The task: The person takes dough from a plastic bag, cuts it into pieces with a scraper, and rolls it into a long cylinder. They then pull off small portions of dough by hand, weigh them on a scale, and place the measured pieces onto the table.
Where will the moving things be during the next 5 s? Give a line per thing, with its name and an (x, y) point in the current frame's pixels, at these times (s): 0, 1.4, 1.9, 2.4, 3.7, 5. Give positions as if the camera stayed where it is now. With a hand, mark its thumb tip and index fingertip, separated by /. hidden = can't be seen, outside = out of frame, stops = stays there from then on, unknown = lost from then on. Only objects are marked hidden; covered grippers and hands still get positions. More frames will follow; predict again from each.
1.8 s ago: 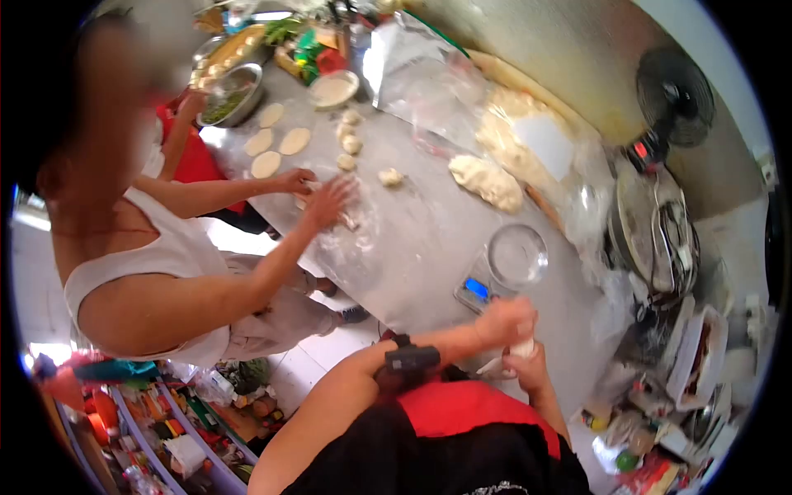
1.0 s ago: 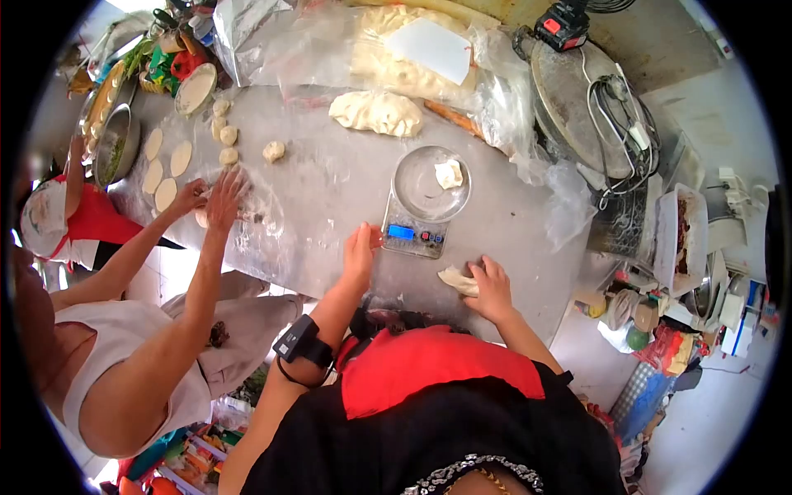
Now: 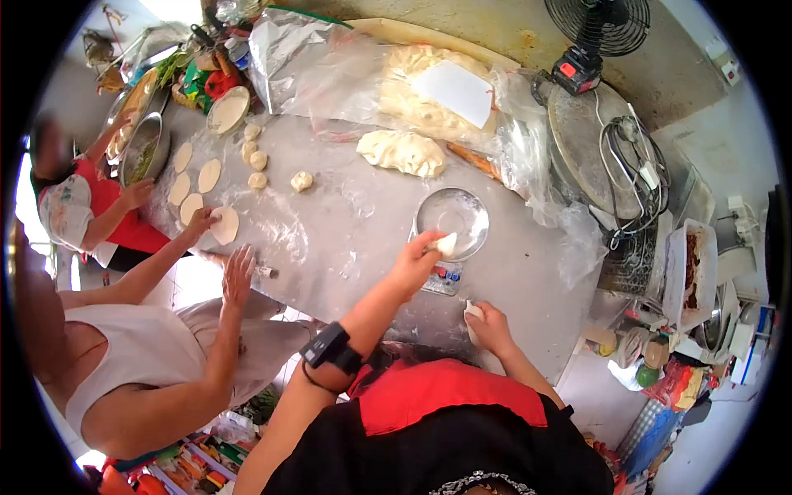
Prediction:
long strip of dough: (474, 322) (488, 326) (468, 331) (473, 324) (473, 338) (503, 321)
small dough portion: (444, 244) (446, 217) (445, 217) (445, 217) (427, 255) (447, 215)
left hand: (443, 252)/(448, 238) (432, 219)/(425, 203) (387, 266)/(386, 256) (403, 240)/(401, 229) (431, 258)/(428, 246) (400, 245)/(397, 230)
right hand: (465, 317)/(471, 311) (479, 313)/(479, 313) (464, 327)/(467, 322) (469, 330)/(473, 320) (477, 341)/(477, 327) (503, 315)/(506, 309)

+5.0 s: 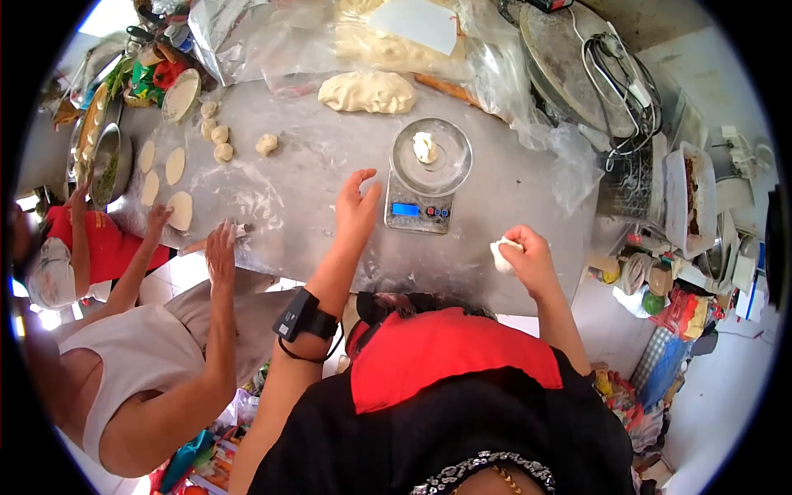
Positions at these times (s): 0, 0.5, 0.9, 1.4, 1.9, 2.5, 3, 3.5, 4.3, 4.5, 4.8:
long strip of dough: (504, 255) (497, 223) (483, 239) (504, 277) (502, 272) (502, 261) (520, 208) stops
small dough portion: (424, 147) (440, 161) (451, 225) (419, 166) (421, 153) (418, 151) (418, 151) (418, 151) hidden hidden hidden
left hand: (378, 187)/(372, 172) (437, 170)/(441, 148) (466, 234)/(469, 215) (420, 160)/(406, 147) (413, 154)/(412, 151) (381, 161)/(378, 152) (396, 157)/(391, 144) (406, 151)/(402, 133) (474, 219)/(478, 186) (467, 219)/(469, 200) (268, 128)/(244, 120)
right hand: (502, 248)/(505, 241) (495, 224)/(503, 201) (481, 231)/(490, 204) (505, 271)/(507, 253) (504, 267)/(503, 253) (503, 256)/(501, 243) (540, 224)/(544, 224) (533, 207)/(536, 210) (480, 173)/(439, 161) (492, 181)/(440, 175) (515, 197)/(544, 195)

